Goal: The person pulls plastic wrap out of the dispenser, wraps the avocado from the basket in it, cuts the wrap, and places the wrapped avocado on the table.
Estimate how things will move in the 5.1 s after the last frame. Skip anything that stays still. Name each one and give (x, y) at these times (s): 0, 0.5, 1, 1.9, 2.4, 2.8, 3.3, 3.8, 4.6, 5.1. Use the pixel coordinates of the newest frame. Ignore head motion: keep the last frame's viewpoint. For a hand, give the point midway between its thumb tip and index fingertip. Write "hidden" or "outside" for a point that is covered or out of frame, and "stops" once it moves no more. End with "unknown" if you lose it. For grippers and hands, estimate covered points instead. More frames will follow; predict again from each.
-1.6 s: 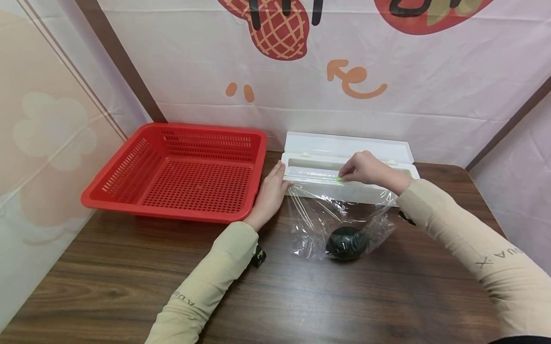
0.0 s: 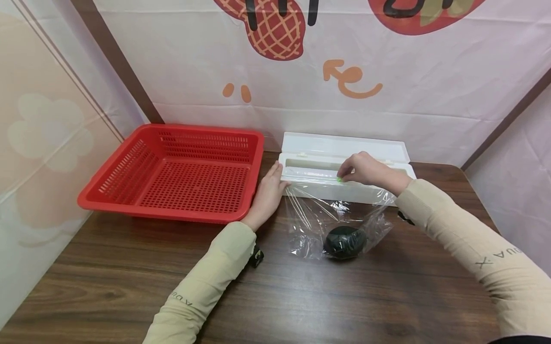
green slide cutter tab: (339, 180) (340, 180) (341, 180) (344, 180) (348, 180) (351, 180) (352, 181) (353, 181) (356, 180) (361, 181)
right hand: (329, 180) (330, 180) (331, 181) (334, 180) (338, 181) (340, 180) (342, 180) (343, 180) (347, 181) (351, 181)

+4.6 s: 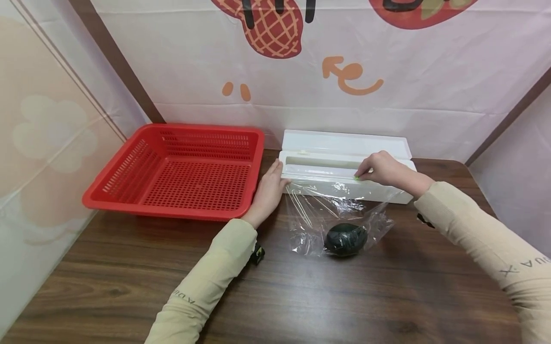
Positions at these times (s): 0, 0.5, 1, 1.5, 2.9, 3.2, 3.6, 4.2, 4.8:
green slide cutter tab: (356, 178) (361, 178) (364, 179) (367, 179) (379, 180) (381, 180) (382, 180) (384, 180) (389, 180)
right hand: (347, 179) (351, 179) (353, 179) (358, 180) (367, 180) (369, 181) (371, 181) (373, 182) (378, 182)

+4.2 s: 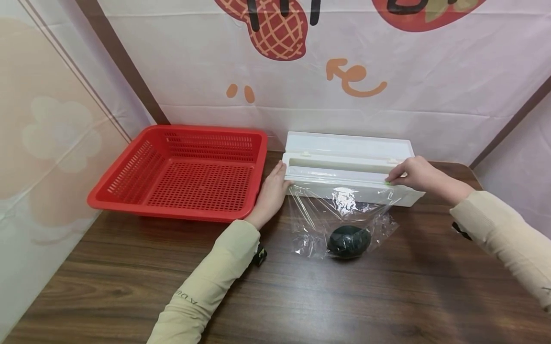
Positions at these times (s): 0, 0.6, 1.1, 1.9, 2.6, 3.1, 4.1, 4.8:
green slide cutter tab: (388, 183) (393, 182) (401, 183) (408, 183) (411, 184) (412, 184) (421, 187) (422, 186)
right hand: (377, 184) (382, 184) (389, 184) (398, 186) (401, 186) (405, 186) (411, 187) (390, 191)

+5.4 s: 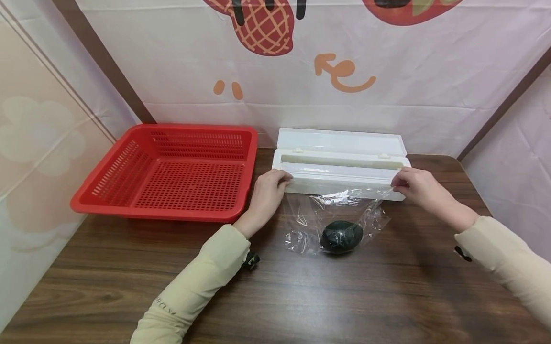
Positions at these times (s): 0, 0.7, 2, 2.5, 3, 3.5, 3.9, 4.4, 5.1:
sheet of clear plastic wrap: (337, 219) (338, 222) (346, 236) stops
left hand: (279, 180) (280, 191) (289, 257) (285, 255) (284, 243) (288, 242) (304, 228) (328, 235) (328, 234)
right hand: (381, 188) (392, 197) (399, 232) (389, 239) (380, 242) (379, 240) (366, 228) (343, 234) (339, 233)

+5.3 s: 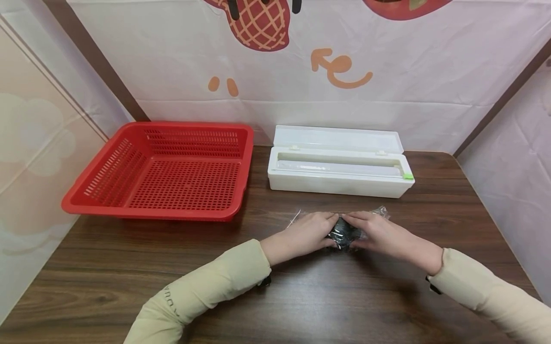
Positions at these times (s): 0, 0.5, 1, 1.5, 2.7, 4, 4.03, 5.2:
dark green avocado: (343, 233) (340, 235) (336, 236) (333, 235) (328, 238) (326, 243) stops
sheet of clear plastic wrap: (343, 233) (340, 235) (336, 236) (331, 235) (325, 240) stops
left hand: (326, 229) (325, 232) (323, 234) (322, 235) (314, 238) (311, 227) (312, 226) (314, 220)
right hand: (336, 229) (334, 231) (330, 229) (327, 228) (328, 233) (323, 219) (323, 218) (325, 201)

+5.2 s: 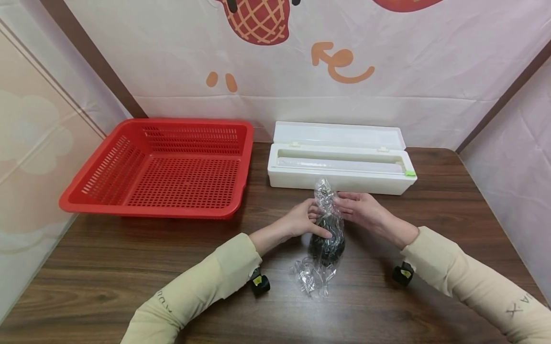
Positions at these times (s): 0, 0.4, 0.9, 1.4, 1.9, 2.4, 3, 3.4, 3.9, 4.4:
sheet of clear plastic wrap: (325, 240) (324, 240) (325, 241) (325, 246) (323, 253) (323, 253) (327, 254) stops
left hand: (315, 217) (316, 220) (316, 220) (317, 223) (317, 227) (317, 222) (318, 236) (315, 244) (312, 245) (310, 236)
right hand: (325, 198) (323, 198) (323, 200) (323, 212) (325, 228) (329, 220) (330, 229) (329, 231) (324, 236) (322, 239)

